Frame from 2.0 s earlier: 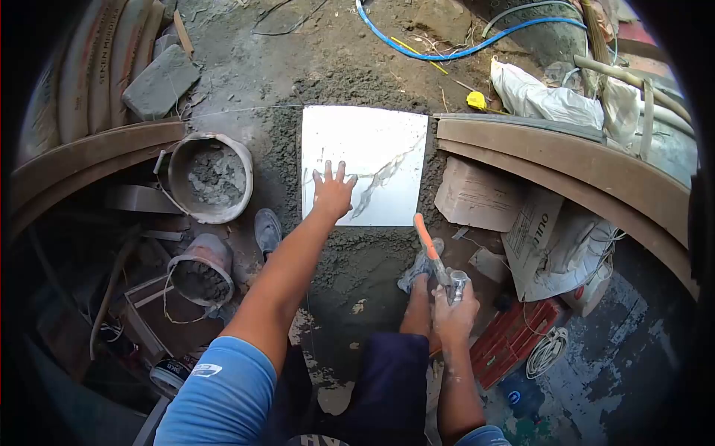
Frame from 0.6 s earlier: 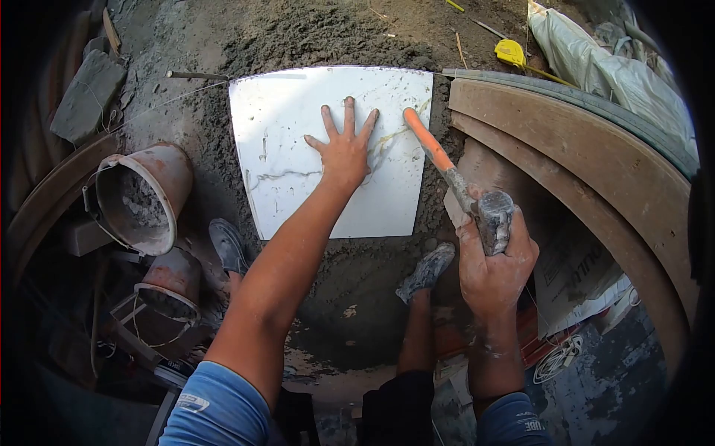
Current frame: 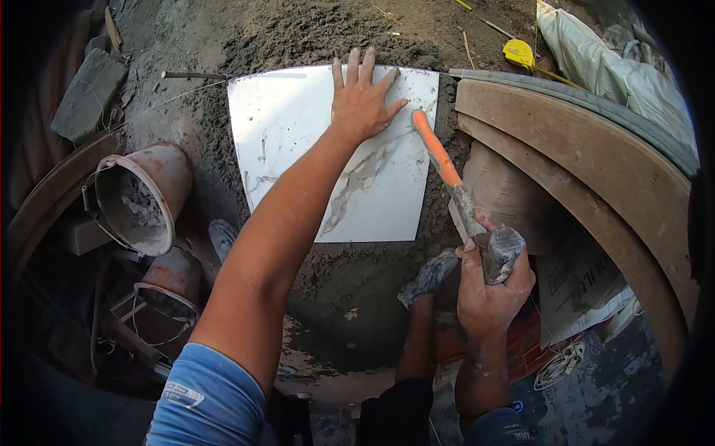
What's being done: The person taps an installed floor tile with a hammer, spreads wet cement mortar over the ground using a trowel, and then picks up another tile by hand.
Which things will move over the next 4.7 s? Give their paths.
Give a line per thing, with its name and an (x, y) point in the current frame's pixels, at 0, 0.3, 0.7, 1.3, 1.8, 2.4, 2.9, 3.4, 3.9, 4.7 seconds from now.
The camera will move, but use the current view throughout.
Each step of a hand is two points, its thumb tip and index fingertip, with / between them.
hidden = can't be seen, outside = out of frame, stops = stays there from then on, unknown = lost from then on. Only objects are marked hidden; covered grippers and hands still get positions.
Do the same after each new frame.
hammer with orange handle: (457, 192) (459, 194) (453, 195) (386, 189) (358, 229) (401, 277) (416, 276) (401, 290) (361, 305) (325, 304)
left hand: (404, 97)/(395, 69) (351, 73)/(318, 60) (342, 185)/(356, 129) (339, 193)/(344, 157) (329, 217)/(346, 192) (332, 216)/(348, 193) (333, 215)/(349, 193) (327, 216)/(344, 192) (322, 241)/(316, 218) (318, 256)/(300, 241)
right hand: (469, 248)/(483, 227) (466, 250)/(480, 230) (470, 253)/(485, 228) (407, 255)/(421, 227) (377, 283)/(383, 264) (408, 327)/(414, 310) (418, 323)/(426, 309) (411, 339)/(415, 330) (372, 357)/(378, 350) (337, 349)/(337, 344)

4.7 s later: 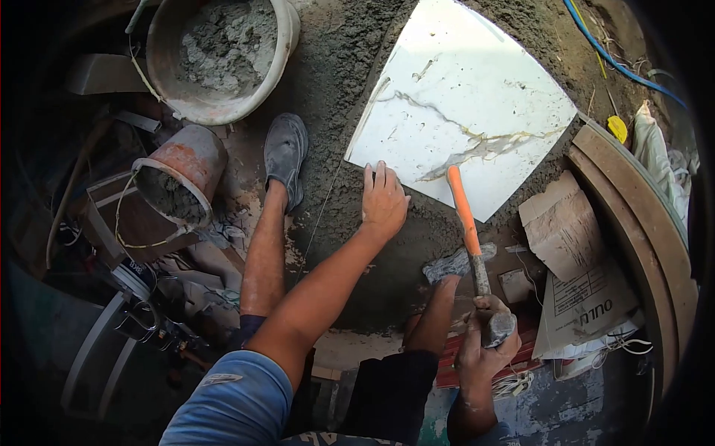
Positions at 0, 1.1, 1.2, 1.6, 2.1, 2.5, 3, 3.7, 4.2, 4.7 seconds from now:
hammer with orange handle: (476, 259) (509, 264) (509, 266) (518, 277) (536, 263) (584, 224) (576, 210) (518, 176) (490, 219) (526, 265)
left hand: (408, 200)/(395, 177) (417, 167)/(418, 150) (418, 169)/(418, 150) (437, 189)/(435, 156) (436, 187)/(448, 162) (440, 176)/(446, 161) (441, 175)/(449, 161) (438, 183)/(442, 166) (418, 197)/(425, 174) (420, 210)/(432, 178)
right hand: (474, 310)/(480, 304) (489, 308)/(501, 305) (490, 311)/(502, 306) (506, 317)/(514, 313) (524, 302)/(532, 297) (574, 266)/(580, 258) (568, 265)/(575, 256) (526, 240)/(531, 228) (501, 288)/(506, 275) (511, 311)/(520, 303)

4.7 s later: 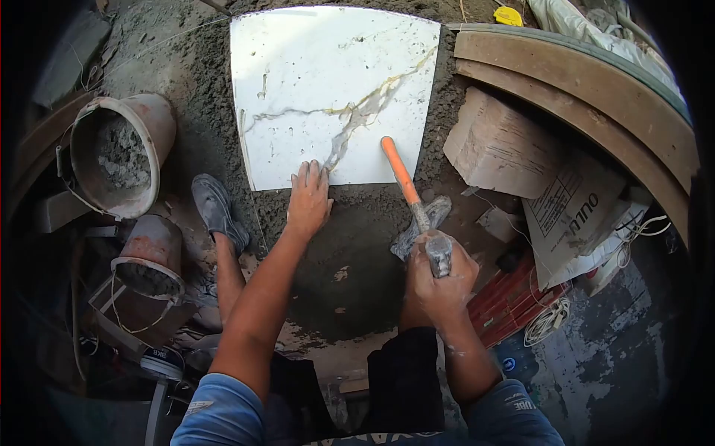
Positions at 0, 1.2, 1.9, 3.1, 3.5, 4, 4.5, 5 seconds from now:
hammer with orange handle: (416, 206) (503, 133) (389, 122) (254, 222) (229, 227) (191, 232) (369, 201) (514, 178)
left hand: (331, 201)/(324, 168) (330, 113)/(324, 73) (266, 38)/(224, 23) (289, 216)/(272, 197) unknown
right hand: (424, 262)/(428, 250) (477, 199)/(480, 188) (426, 204)/(431, 186) (366, 288)/(369, 275) (334, 275)/(331, 260) (318, 285)/(309, 265) (393, 291)/(392, 282) (436, 254)/(441, 243)

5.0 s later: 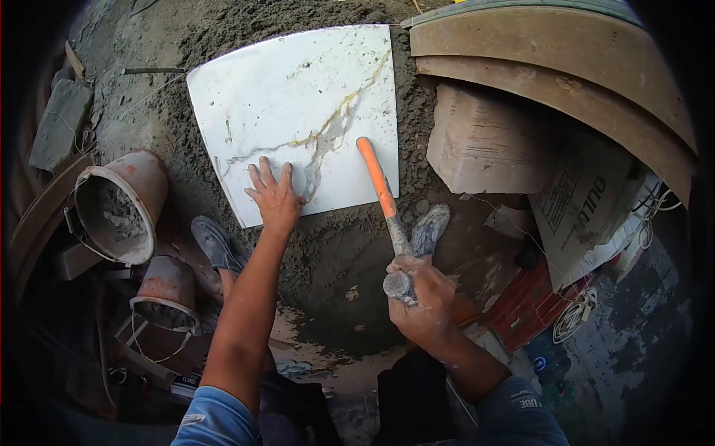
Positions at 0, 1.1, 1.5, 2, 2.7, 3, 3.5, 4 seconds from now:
hammer with orange handle: (392, 220) (342, 188) (356, 199) (482, 347) (475, 258) (474, 242) stops
left hand: (301, 201)/(288, 168) (295, 192)/(296, 154) (291, 191)/(295, 155) (298, 249)/(296, 235) (277, 419)/(281, 415) (300, 431)/(293, 435) (220, 405)/(203, 393) (262, 440)/(251, 432)
right hand: (399, 283)/(400, 272) (356, 254)/(358, 230) (370, 257)/(371, 237) (477, 384)/(483, 373) (467, 289)/(466, 284) (464, 277)/(464, 270) (406, 390)/(420, 382) (400, 410)/(412, 405)

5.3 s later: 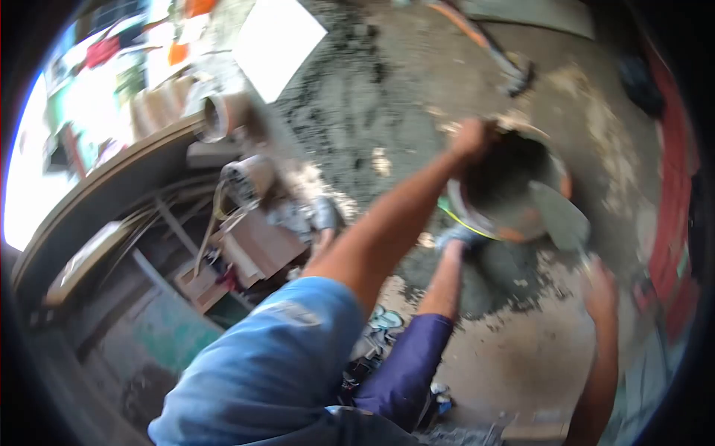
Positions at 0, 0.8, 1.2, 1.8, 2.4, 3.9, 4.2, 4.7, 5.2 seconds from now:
small orange bucket with yellow handle: (509, 183) (505, 180) (506, 179) (546, 206) (526, 189) stops
metal mortar trowel: (567, 226) (588, 257) (554, 245) (536, 346) (312, 60) (299, 85) (305, 90) (281, 90) (326, 23)
left hand: (495, 140)/(492, 131) (492, 133)/(492, 119) (492, 132)/(492, 120) (505, 197)/(501, 184) (302, 220)/(309, 207) (266, 204)/(284, 199) (269, 207)/(285, 200) (271, 206)/(287, 199) (276, 206)/(291, 199)
right hand: (581, 275)/(591, 254) (589, 304)/(601, 290) (571, 262)/(572, 253) (517, 375)/(530, 368) (323, 71)/(327, 61) (304, 91)/(302, 83) (309, 94)/(308, 85) (283, 93)/(283, 86) (331, 24)/(332, 13)

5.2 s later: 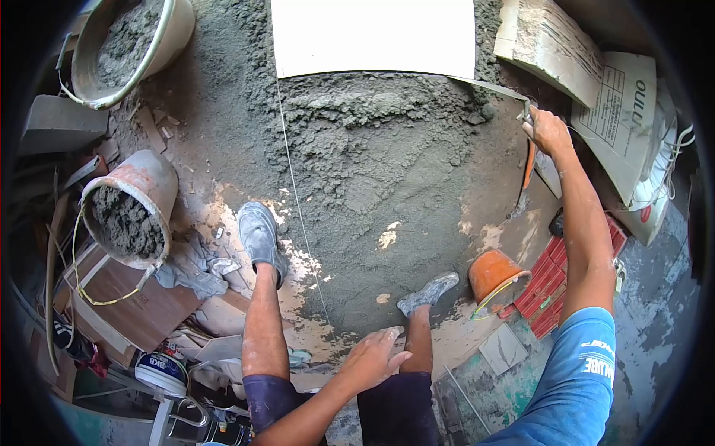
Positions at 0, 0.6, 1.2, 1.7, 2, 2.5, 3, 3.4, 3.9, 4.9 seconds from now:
metal mortar trowel: (499, 90) (445, 112) (379, 114) (334, 74) outside outside (257, 88) outside outside (241, 34)
left hand: (409, 353)/(395, 330) (414, 351)/(397, 330) (412, 352)/(399, 330) (389, 359)/(380, 330) (362, 364)/(357, 333) (335, 364)/(335, 331) (338, 359)/(336, 325) (340, 361)/(337, 329) (320, 365)/(324, 322) (320, 362)/(323, 322)
right hand: (524, 124)/(530, 113) (473, 134)/(481, 126) (412, 140)/(418, 126) (372, 118)/(376, 90) outside outside (290, 63)/(298, 51) outside outside (261, 15)/(281, 9)

